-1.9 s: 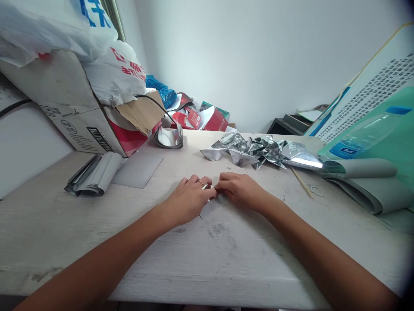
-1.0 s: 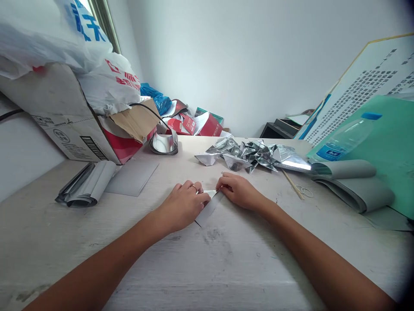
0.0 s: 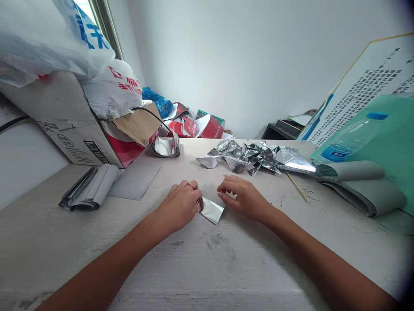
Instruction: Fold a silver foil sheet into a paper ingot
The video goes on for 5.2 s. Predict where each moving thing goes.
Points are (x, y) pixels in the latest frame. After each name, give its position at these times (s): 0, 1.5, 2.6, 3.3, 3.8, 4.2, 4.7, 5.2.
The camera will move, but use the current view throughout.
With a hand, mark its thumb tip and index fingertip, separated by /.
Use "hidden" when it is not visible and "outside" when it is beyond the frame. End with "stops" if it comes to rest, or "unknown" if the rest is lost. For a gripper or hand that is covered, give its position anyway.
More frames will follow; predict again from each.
silver foil sheet: (208, 208) (204, 202) (205, 201) stops
right hand: (220, 193)/(220, 196) (211, 207)/(210, 209) (208, 202)/(221, 205) stops

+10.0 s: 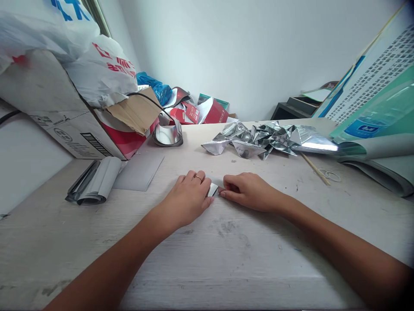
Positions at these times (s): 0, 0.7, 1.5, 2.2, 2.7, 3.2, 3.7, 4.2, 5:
silver foil sheet: (214, 189) (214, 188) (215, 188) (215, 190) (217, 192) (215, 195) (215, 196) (214, 199) (218, 193)
left hand: (214, 195)/(208, 193) (214, 195)/(207, 193) (214, 195)/(207, 194) (211, 194)/(206, 195) (213, 189)/(207, 193) (208, 188)/(207, 193) (206, 185)/(211, 195) (200, 206)/(207, 212) (216, 196)/(214, 197)
right hand: (222, 192)/(232, 193) (222, 192)/(230, 193) (221, 194)/(229, 195) (228, 185)/(226, 185) (230, 182)/(222, 185) (229, 189)/(219, 193) (230, 190)/(219, 195) (228, 193)/(222, 195) (223, 191)/(222, 194)

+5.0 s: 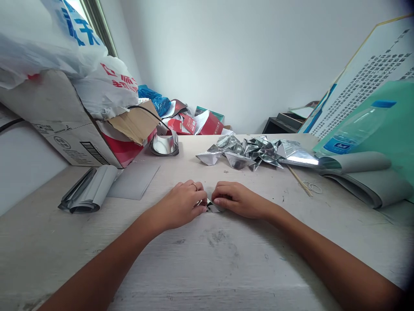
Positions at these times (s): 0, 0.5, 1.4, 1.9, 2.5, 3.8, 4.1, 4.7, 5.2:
right hand: (215, 201)/(214, 204) (213, 204)/(214, 204) (216, 206)/(216, 203) (212, 206)/(217, 204) (219, 206)/(217, 205) (228, 209)/(211, 204) (225, 205)/(212, 201) stops

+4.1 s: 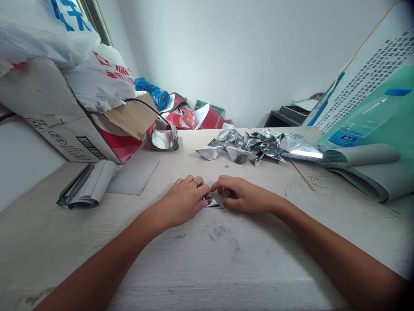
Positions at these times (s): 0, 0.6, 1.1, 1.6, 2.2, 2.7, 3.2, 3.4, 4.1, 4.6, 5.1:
right hand: (226, 200)/(213, 195) (227, 197)/(216, 194) (226, 198)/(217, 196) (225, 199)/(217, 197) (224, 199)/(217, 197) (222, 199)/(217, 198) (223, 195)/(215, 192) (222, 194)/(218, 197) (222, 191)/(226, 199) (221, 192)/(222, 201) (219, 197)/(216, 193)

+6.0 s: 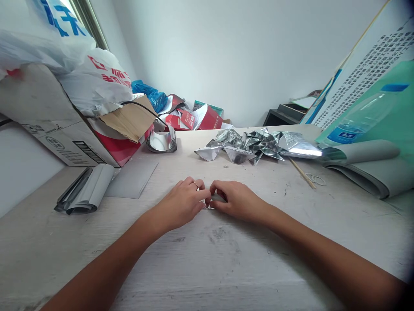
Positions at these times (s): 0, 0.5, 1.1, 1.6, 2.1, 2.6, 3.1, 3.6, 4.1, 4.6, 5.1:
silver foil sheet: (209, 201) (210, 201) (212, 199) (214, 200) (218, 204) (218, 205) (214, 201) (209, 198) (207, 198) (204, 199) (201, 199)
left hand: (207, 201)/(208, 203) (209, 201)/(209, 204) (209, 201)/(212, 206) (207, 201)/(214, 206) (209, 205)/(214, 213) (212, 207)/(214, 214) (209, 202)/(211, 207) (208, 201)/(205, 198) (209, 200)/(205, 191) (208, 198)/(204, 195) (205, 198)/(197, 193)
right hand: (214, 202)/(215, 199) (214, 206)/(215, 198) (225, 201)/(212, 194) (217, 194)/(210, 190) (218, 193)/(212, 188) (217, 192)/(208, 182) (220, 198)/(206, 185) (217, 200)/(205, 190) (216, 199)/(204, 195) (214, 201)/(206, 203) (213, 206)/(205, 206)

